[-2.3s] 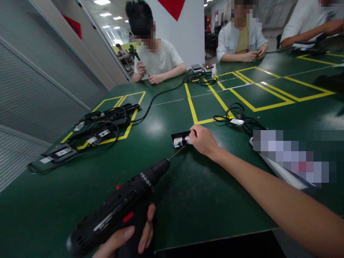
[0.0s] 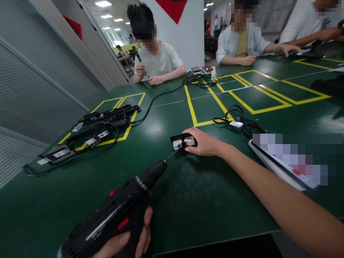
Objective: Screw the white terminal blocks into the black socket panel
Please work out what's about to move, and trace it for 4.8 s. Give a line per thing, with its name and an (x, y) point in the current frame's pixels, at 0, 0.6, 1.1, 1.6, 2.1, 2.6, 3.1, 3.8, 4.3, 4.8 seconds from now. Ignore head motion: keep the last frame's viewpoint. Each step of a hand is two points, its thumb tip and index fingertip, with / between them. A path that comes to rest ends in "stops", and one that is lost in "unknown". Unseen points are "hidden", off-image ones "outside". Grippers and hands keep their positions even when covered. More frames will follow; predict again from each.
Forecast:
black cordless drill: (114, 214) (118, 214) (120, 214) (120, 210) (121, 208) stops

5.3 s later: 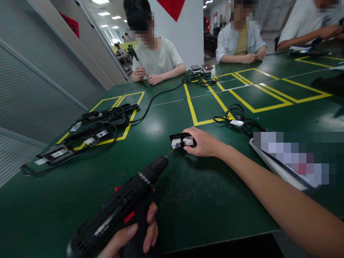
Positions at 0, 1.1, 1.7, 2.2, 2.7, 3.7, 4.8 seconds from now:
left hand: (139, 219)/(149, 214) (139, 220)/(149, 207) stops

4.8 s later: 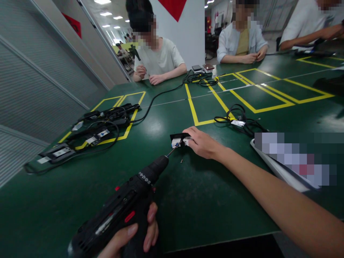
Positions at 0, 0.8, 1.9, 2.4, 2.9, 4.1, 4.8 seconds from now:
black cordless drill: (120, 208) (119, 208) hidden hidden hidden (197, 206) (197, 206)
small black plastic clamp: (182, 145) (182, 145) (182, 145) (182, 145) (182, 145) (174, 154) (176, 156)
right hand: (186, 142)/(182, 135) (185, 141)/(182, 135) (186, 141)/(181, 133) (186, 140)/(181, 133) (188, 133)/(186, 130) (179, 151)/(181, 150) (181, 165)/(181, 161)

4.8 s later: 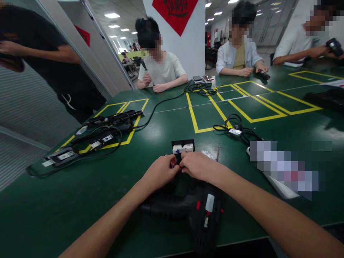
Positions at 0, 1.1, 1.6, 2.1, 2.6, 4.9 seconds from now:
small black plastic clamp: (178, 162) (180, 160) (181, 159) (181, 159) (181, 160) (95, 193)
left hand: (178, 165)/(176, 168) (179, 164)/(180, 165) (181, 163)/(183, 164) (182, 163)/(184, 164) (182, 165)/(182, 167) (191, 167)/(195, 150)
right hand: (182, 171)/(182, 167) (182, 161)/(182, 159) (181, 161)/(181, 160) (181, 161)/(181, 160) (179, 161)/(179, 161) (189, 146)/(187, 142)

